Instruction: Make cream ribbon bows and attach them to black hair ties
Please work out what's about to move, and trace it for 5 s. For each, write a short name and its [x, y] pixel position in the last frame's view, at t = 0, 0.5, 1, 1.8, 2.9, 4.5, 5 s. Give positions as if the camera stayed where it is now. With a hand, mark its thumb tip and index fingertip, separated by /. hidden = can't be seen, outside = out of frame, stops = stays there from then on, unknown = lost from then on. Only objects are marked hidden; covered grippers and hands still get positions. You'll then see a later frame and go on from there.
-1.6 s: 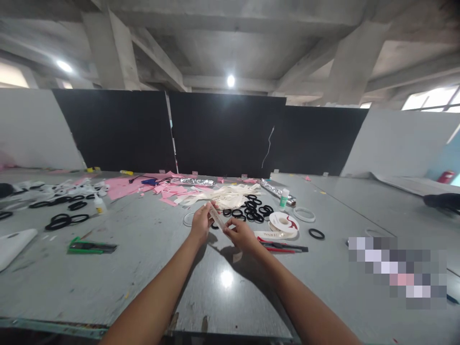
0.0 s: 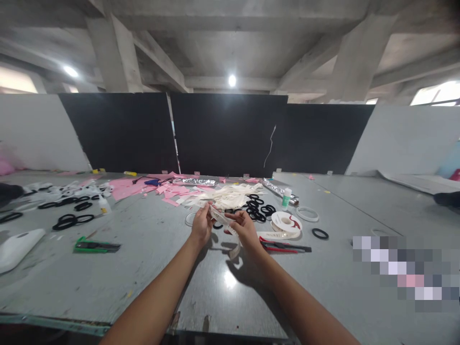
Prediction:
cream ribbon strip: [222, 219] [219, 219] [219, 217] [230, 216] [226, 217] [213, 225] [237, 223]
left hand: [210, 204]/[212, 203] [205, 202]/[206, 200] [212, 208]/[198, 198] [225, 211]/[221, 223] [218, 207]/[226, 212] unknown
right hand: [228, 222]/[235, 218] [225, 222]/[228, 227] [231, 226]/[227, 220] [240, 220]/[237, 211] [240, 217]/[236, 214] [241, 223]/[234, 214] [247, 220]/[239, 214]

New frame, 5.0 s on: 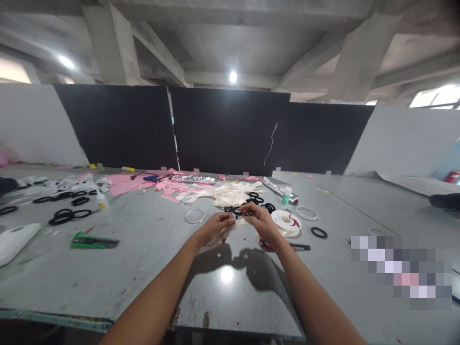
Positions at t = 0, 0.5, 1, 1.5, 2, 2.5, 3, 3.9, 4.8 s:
cream ribbon strip: [238, 220] [238, 217] [227, 216] [234, 222] [231, 220] [224, 218] [226, 218] [235, 219] [232, 226]
left hand: [237, 220]/[234, 226] [232, 213]/[228, 223] [219, 203]/[224, 208] [225, 206]/[227, 213] [224, 206]/[226, 207] [226, 208]/[227, 213] [228, 212]/[228, 211] [237, 221]/[231, 203] [231, 213]/[227, 212]
right hand: [249, 218]/[240, 212] [245, 212]/[244, 221] [245, 209]/[240, 215] [235, 212]/[231, 212] [235, 216]/[233, 209] [238, 213]/[236, 208] [238, 215]/[235, 214] [236, 213]/[234, 215] [232, 219]/[229, 220]

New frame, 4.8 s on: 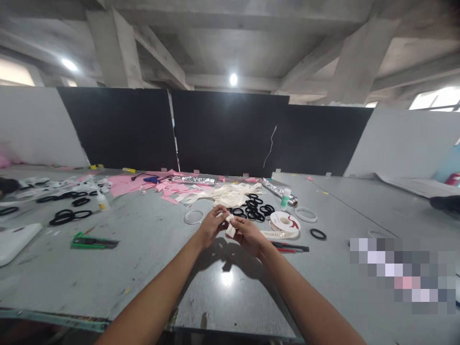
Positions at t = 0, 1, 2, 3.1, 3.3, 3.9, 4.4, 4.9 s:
cream ribbon strip: [231, 227] [232, 221] [227, 211] [225, 217] [224, 215] [231, 220] [233, 217] [231, 214]
left hand: [230, 214]/[225, 213] [228, 217]/[228, 207] [227, 214]/[223, 204] [228, 220]/[226, 210] [229, 219]/[226, 209] [228, 217]/[224, 214] [225, 214]/[225, 214] [229, 215]/[229, 214]

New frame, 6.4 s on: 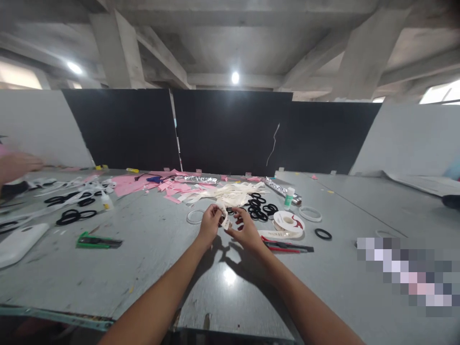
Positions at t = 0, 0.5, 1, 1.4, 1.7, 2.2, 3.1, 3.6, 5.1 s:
cream ribbon strip: [225, 217] [228, 221] [228, 215] [230, 221] [233, 226] [231, 213] [232, 216] stops
right hand: [229, 226]/[232, 213] [231, 220]/[231, 218] [228, 223]/[228, 225] [231, 221]/[230, 221] [234, 217]/[236, 218] [240, 215]/[237, 212] [241, 215]/[241, 220] [246, 216]/[248, 220] [240, 215]/[242, 217]

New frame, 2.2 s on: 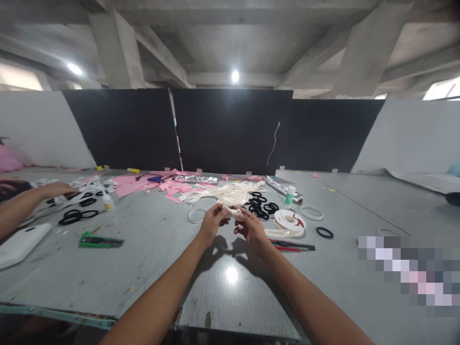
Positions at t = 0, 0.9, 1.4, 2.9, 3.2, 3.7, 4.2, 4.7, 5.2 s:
cream ribbon strip: [231, 212] [232, 215] [234, 216] [234, 217] [239, 217] [241, 217] [234, 215] [229, 219] [231, 218]
right hand: [240, 214]/[237, 211] [241, 214]/[241, 219] [246, 215]/[248, 219] [240, 213]/[242, 215] [239, 216]/[240, 217] [243, 213]/[243, 215] [240, 211]/[238, 214] [229, 224]/[232, 219] [235, 218]/[234, 216]

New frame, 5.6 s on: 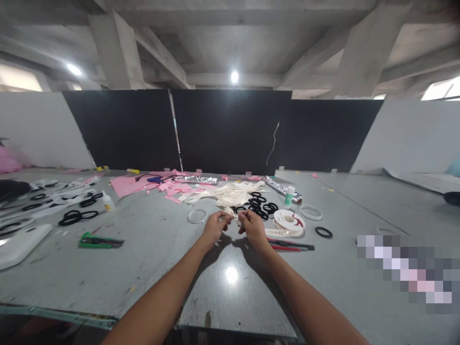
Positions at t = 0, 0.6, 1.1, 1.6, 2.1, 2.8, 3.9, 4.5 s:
cream ribbon strip: [234, 217] [232, 217] [232, 221] [231, 215] [231, 224] [234, 227] [235, 226] [235, 222]

